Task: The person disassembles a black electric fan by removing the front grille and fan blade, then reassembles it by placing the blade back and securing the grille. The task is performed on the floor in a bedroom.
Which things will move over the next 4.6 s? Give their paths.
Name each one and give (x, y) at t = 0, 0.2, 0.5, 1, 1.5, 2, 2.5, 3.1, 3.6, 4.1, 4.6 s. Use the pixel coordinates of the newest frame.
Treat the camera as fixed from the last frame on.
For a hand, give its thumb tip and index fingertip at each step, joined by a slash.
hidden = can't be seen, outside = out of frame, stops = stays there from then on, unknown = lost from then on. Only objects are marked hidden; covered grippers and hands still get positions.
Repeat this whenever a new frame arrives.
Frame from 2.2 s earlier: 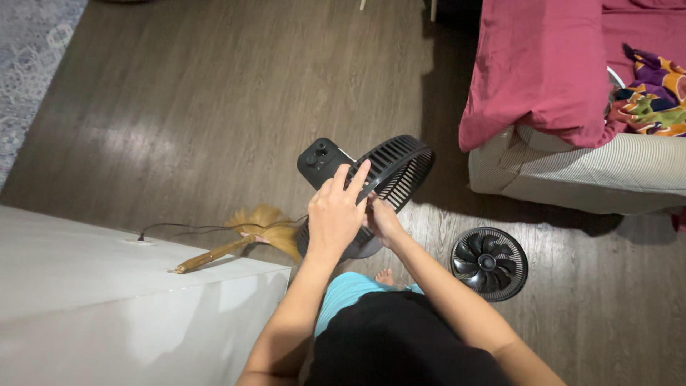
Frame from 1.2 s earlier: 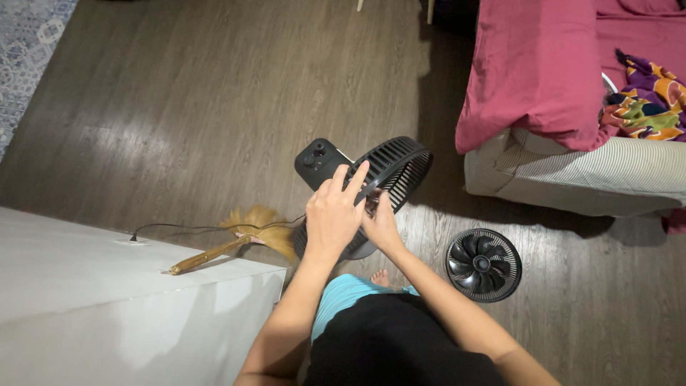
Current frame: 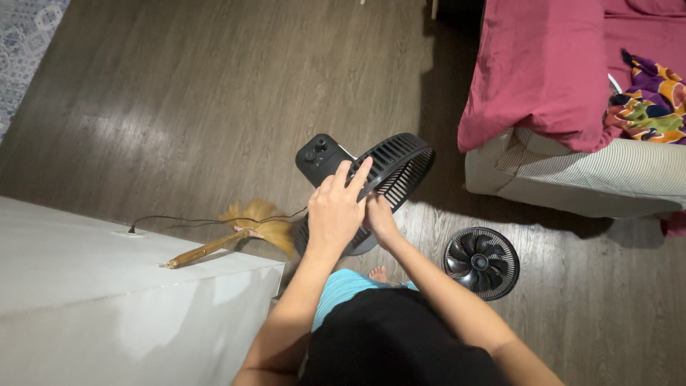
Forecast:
black rear fan grille: (373, 190) (375, 194) (374, 203) (386, 214) (383, 209) (456, 228) (605, 241) (621, 252) (546, 262) (494, 230) (470, 224)
left hand: (365, 197)/(367, 159) (364, 196)/(368, 158) (360, 198)/(365, 159) (366, 192)/(346, 162) (372, 195)/(356, 168) (388, 195)/(380, 169) (495, 277)/(490, 217) (546, 344)/(575, 270) (470, 273)/(480, 266) (333, 201)/(332, 192) (347, 205)/(341, 191)
right hand: (369, 192)/(365, 197) (360, 207)/(372, 193) (367, 217)/(381, 194) (373, 204)/(375, 213) (364, 210)/(366, 201) (469, 230)/(463, 232) (555, 240)/(561, 219) (627, 292)/(577, 246) (561, 260)/(526, 237) (509, 233)/(480, 221) (481, 221)/(458, 215)

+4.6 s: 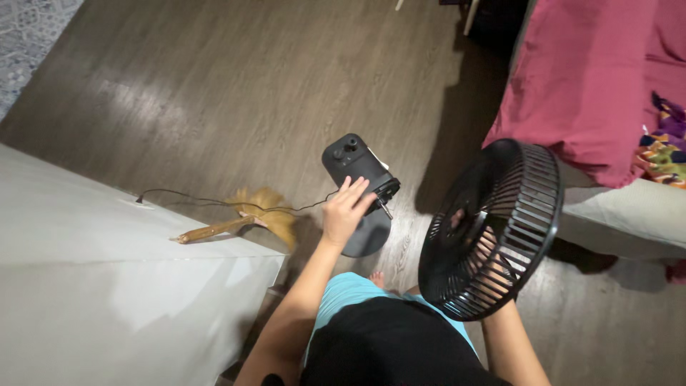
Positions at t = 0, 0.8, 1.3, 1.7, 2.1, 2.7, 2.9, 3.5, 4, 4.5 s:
black rear fan grille: (490, 229) (572, 281) (580, 294) (530, 290) (512, 286) (499, 290) (497, 290) (497, 290) (497, 290) (489, 288)
black plastic locking nut: hidden hidden (604, 341) (536, 333) (503, 295) (488, 288) (490, 287) hidden hidden (485, 285)
left hand: (369, 196)/(366, 182) (507, 314)/(516, 247) (527, 271)/(536, 245) (475, 261)/(475, 256) (465, 267)/(467, 263) (458, 268)/(458, 268) (461, 269)/(450, 250) (512, 299)/(520, 294) (516, 288)/(517, 291) (470, 264)/(465, 252)
right hand: (497, 230)/(475, 221) (537, 262)/(523, 253) (604, 328)/(607, 327) (536, 321)/(539, 329) (501, 291)/(513, 296) (484, 286)/(496, 290) (483, 285)/(501, 290) (514, 295)/(509, 284) (517, 300)/(530, 297) (485, 300)/(493, 299)

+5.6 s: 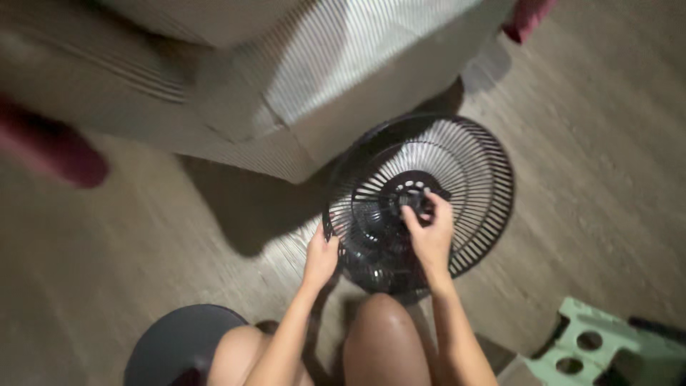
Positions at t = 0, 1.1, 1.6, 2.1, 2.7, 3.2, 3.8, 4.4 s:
black rear fan grille: (418, 204) (154, 214) (122, 213) outside hidden outside outside hidden
black plastic locking nut: (416, 206) hidden (299, 346) (250, 372) outside outside outside outside
left hand: (336, 236)/(337, 218) outside outside unknown
right hand: (407, 212)/(426, 197) (404, 285)/(384, 262) (287, 299)/(286, 301) (241, 314)/(232, 319) outside outside outside outside

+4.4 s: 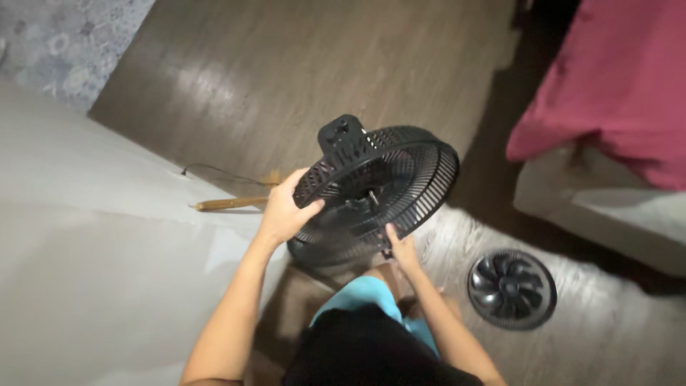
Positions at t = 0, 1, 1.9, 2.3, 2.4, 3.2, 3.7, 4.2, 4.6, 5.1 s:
black rear fan grille: (373, 195) (392, 196) (394, 200) (429, 198) (430, 200) (389, 190) (389, 189) (387, 194) stops
left hand: (320, 202)/(314, 173) (351, 197)/(341, 167) (356, 200)/(344, 170) (401, 235)/(382, 199) (401, 240)/(382, 203) (355, 193)/(340, 162) (353, 188)/(338, 159) (361, 188)/(342, 159) (366, 201)/(346, 163) (378, 231)/(385, 228)
right hand: (388, 228)/(384, 230) (366, 211)/(409, 172) (366, 218)/(420, 179) (385, 225)/(402, 203) (391, 228)/(398, 213) (368, 207)/(412, 169) (366, 205)/(412, 164) (364, 205)/(411, 165) (367, 201)/(411, 169) (365, 209)/(412, 176)

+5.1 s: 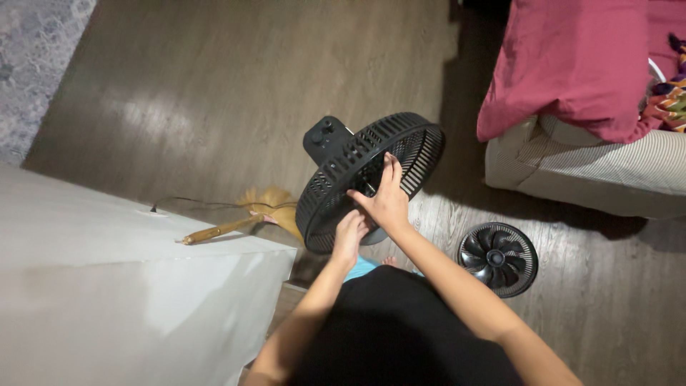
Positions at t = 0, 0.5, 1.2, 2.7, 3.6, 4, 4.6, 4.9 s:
black rear fan grille: (369, 180) (373, 179) (373, 179) (384, 171) stops
left hand: (364, 215)/(370, 210) (351, 192)/(360, 191) (351, 187)/(360, 185) (358, 192)/(341, 166) (340, 195)/(325, 173) (338, 216)/(315, 179) (318, 213)/(306, 200) (319, 212)/(306, 200)
right hand: (349, 194)/(391, 155) (382, 196)/(396, 170) (358, 193)/(384, 158) (362, 190)/(391, 160) (362, 192)/(387, 160) (363, 192)/(387, 161) (362, 193)/(390, 162) (390, 191)/(401, 171)

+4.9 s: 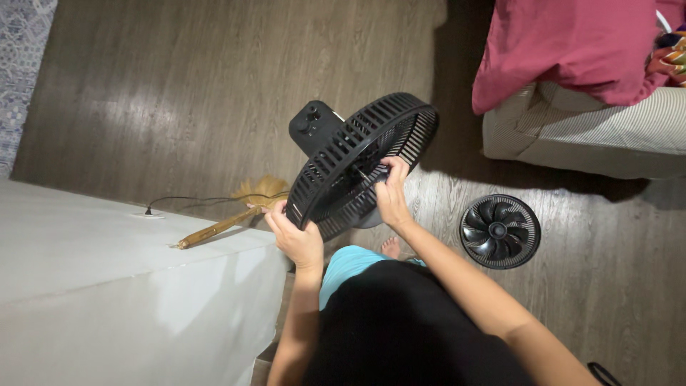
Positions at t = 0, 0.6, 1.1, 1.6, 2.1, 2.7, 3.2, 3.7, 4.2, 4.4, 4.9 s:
black plastic locking nut: (382, 175) (365, 176) (364, 177) (363, 178) (362, 176) (364, 173) (362, 172) (366, 168) stops
right hand: (375, 183)/(385, 160) (348, 179)/(366, 161) (354, 187)/(366, 161) (353, 186)/(362, 162) (356, 182)/(361, 164) (357, 177)/(364, 173) (354, 179)/(367, 158) (364, 165)/(369, 170) (362, 164)/(362, 174) (368, 158)/(367, 171) (367, 160)/(362, 176)

